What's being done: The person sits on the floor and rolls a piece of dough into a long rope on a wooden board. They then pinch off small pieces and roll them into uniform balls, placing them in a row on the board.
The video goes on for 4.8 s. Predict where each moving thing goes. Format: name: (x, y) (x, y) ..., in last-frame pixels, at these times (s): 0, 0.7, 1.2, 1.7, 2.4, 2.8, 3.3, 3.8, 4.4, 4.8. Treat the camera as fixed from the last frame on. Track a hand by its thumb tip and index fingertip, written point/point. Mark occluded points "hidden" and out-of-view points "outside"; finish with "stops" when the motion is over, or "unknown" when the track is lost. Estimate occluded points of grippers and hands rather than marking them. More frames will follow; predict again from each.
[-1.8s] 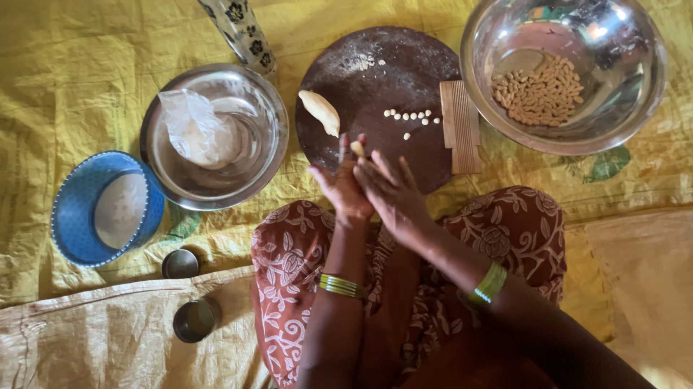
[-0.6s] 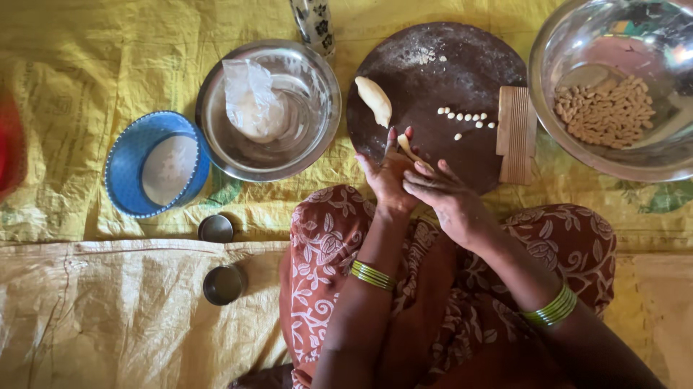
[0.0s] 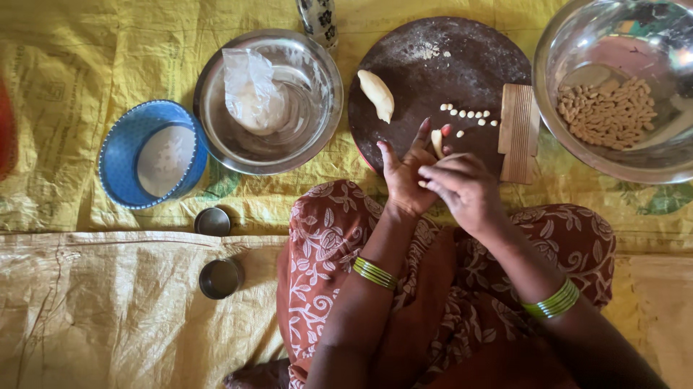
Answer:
thin dough rope: (437, 145) (433, 150) (436, 156) (426, 158) hidden hidden (454, 180) (444, 169) (432, 156) (424, 158)
small dough ball: (422, 184) hidden hidden hidden (454, 119) stops
left hand: (370, 143)/(431, 118) (360, 144)/(419, 114) (372, 147)/(424, 122) (378, 148)/(413, 134) (440, 161)/(440, 155) (454, 174)/(451, 161) (456, 181)/(448, 165) (454, 178)/(438, 158) (374, 153)/(421, 135) (365, 155)/(406, 136)
right hand: (431, 179)/(427, 170) (431, 204)/(406, 179) (435, 195)/(414, 171) (451, 178)/(446, 177) (482, 138)/(482, 129) (463, 183)/(462, 164) (468, 184)/(470, 177) (476, 175)/(475, 172) (432, 187)/(425, 179) (435, 193)/(421, 171)

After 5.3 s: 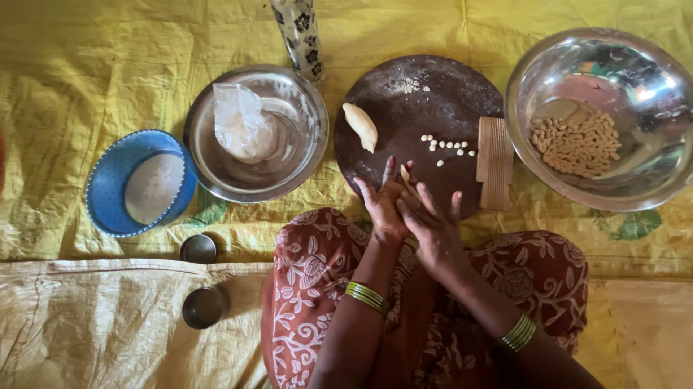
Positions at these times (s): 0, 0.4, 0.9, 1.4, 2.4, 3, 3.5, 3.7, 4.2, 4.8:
thin dough rope: (408, 182) (412, 184) (417, 185) hidden hidden hidden (425, 190) (433, 187) (424, 183) (431, 184)
left hand: (351, 180)/(398, 154) (359, 177)/(399, 157) (362, 177)/(404, 160) (404, 180)/(409, 177) (437, 205)/(429, 189) (442, 205)/(431, 185) (413, 176)/(433, 175) (379, 170)/(429, 167) (364, 171)/(424, 158) (374, 181)/(421, 170)
right hand: (423, 222)/(402, 201) (433, 215)/(408, 208) (416, 214)/(416, 210) (441, 183)/(444, 178) (440, 209)/(441, 200) (448, 214)/(449, 212) (434, 219)/(436, 215) (418, 228)/(415, 217) (435, 235)/(407, 207) (432, 218)/(424, 195)

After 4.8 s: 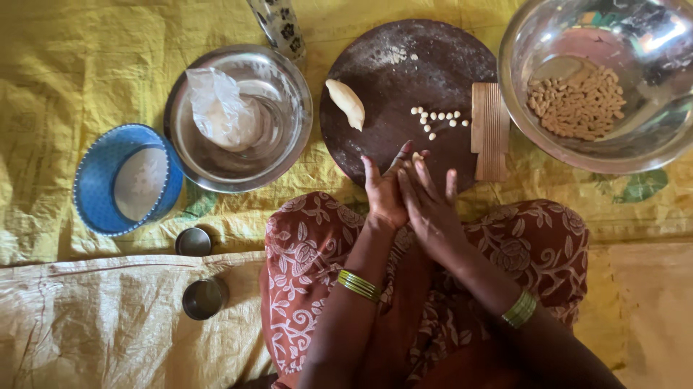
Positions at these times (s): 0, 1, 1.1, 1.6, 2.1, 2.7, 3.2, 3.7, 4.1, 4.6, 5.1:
thin dough rope: (417, 160) hidden hidden (427, 172) hidden hidden (422, 182) (410, 170) (410, 166) (410, 160) (410, 153)
left hand: (355, 162)/(407, 146) (385, 158)/(387, 149) (391, 157)/(391, 150) (423, 172)/(423, 164) (423, 176)/(419, 164) (426, 181)/(421, 177) (428, 181)/(421, 180) (399, 153)/(424, 159) (363, 160)/(412, 145) (357, 157)/(407, 138) (366, 154)/(400, 137)
right hand: (418, 198)/(405, 175) (427, 186)/(433, 179) (426, 161)/(431, 156) (436, 185)/(438, 160) (433, 182)/(435, 171) (433, 186)/(436, 178) (438, 184)/(440, 177) (426, 193)/(427, 189) (413, 214)/(405, 179) (424, 197)/(398, 172) (418, 192)/(392, 169)

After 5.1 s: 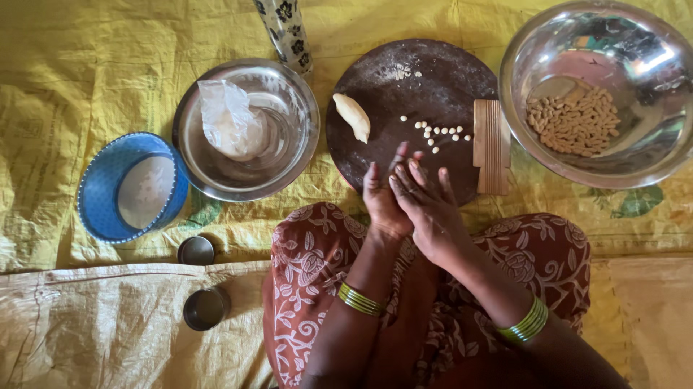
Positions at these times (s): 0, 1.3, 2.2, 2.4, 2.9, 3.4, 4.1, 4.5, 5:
thin dough rope: (414, 164) hidden hidden hidden hidden (413, 168) (391, 161) (402, 160) (435, 172)
left hand: (371, 165)/(404, 149) (423, 183)/(413, 172) (423, 196)/(413, 178) (423, 197)/(411, 176) (415, 182)/(411, 177) (387, 169)/(407, 150) (340, 172)/(383, 143) (355, 166)/(399, 144) (400, 166)/(434, 155)
right hand: (421, 202)/(397, 179) (432, 194)/(431, 174) (428, 198)/(428, 190) (427, 200)/(429, 195) (434, 203)/(434, 202) (413, 211)/(405, 200) (398, 198)/(383, 182) (407, 195)/(390, 180) (434, 199)/(432, 190)

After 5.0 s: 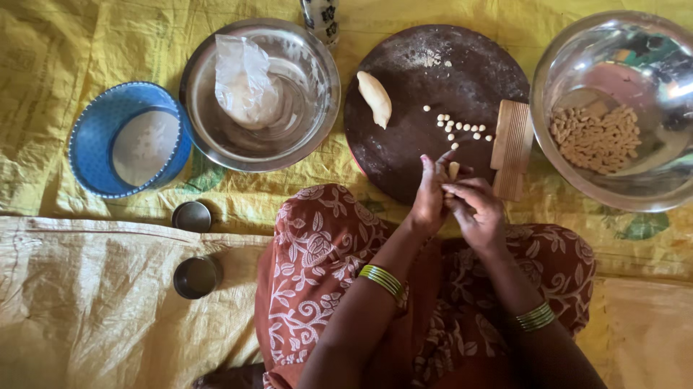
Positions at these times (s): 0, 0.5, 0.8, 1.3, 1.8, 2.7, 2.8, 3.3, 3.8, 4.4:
thin dough rope: (453, 171) (450, 176) (448, 179) (446, 184) hidden hidden hidden (449, 187) hidden hidden
small dough ball: hidden hidden (440, 159) (439, 138) stops
left hand: (420, 160)/(453, 154) (410, 161)/(419, 158) (422, 167)/(430, 164) (443, 184)/(444, 177) (445, 194)/(436, 173) (437, 180)/(445, 172) (431, 171)/(443, 167) (446, 188)/(452, 179) (444, 187)/(445, 171) (440, 190)/(434, 170)
right hand: (449, 198)/(449, 189) (428, 219)/(442, 212) (481, 172)/(486, 164) (461, 196)/(469, 176) (454, 201)/(457, 193) (442, 213)/(440, 206) (447, 205)/(447, 199) (461, 193)/(464, 185) (454, 199)/(455, 190) (455, 202)/(456, 189)

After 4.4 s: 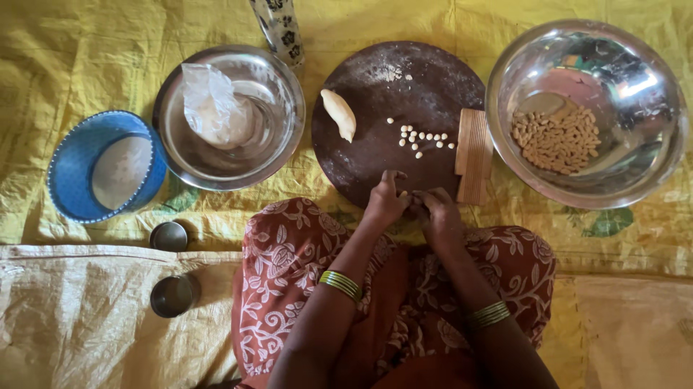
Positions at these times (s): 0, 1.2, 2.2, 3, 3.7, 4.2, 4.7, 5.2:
thin dough rope: hidden hidden hidden hidden hidden (398, 192) (407, 188) (420, 190)
small dough ball: hidden hidden hidden hidden hidden (429, 138) (412, 124) (412, 124)
left hand: (407, 194)/(400, 174) (386, 173)/(395, 161) (347, 170)/(398, 158) (365, 174)/(414, 173) (362, 169)/(398, 170) (393, 185)/(395, 171) (390, 165)/(412, 171) (385, 169)/(425, 176)
right hand: (417, 204)/(416, 191) (435, 196)/(434, 187) (396, 210)/(380, 197) (416, 237)/(394, 207) (402, 214)/(388, 205) (434, 136)/(435, 133) (427, 195)/(427, 187) (423, 196)/(427, 189)

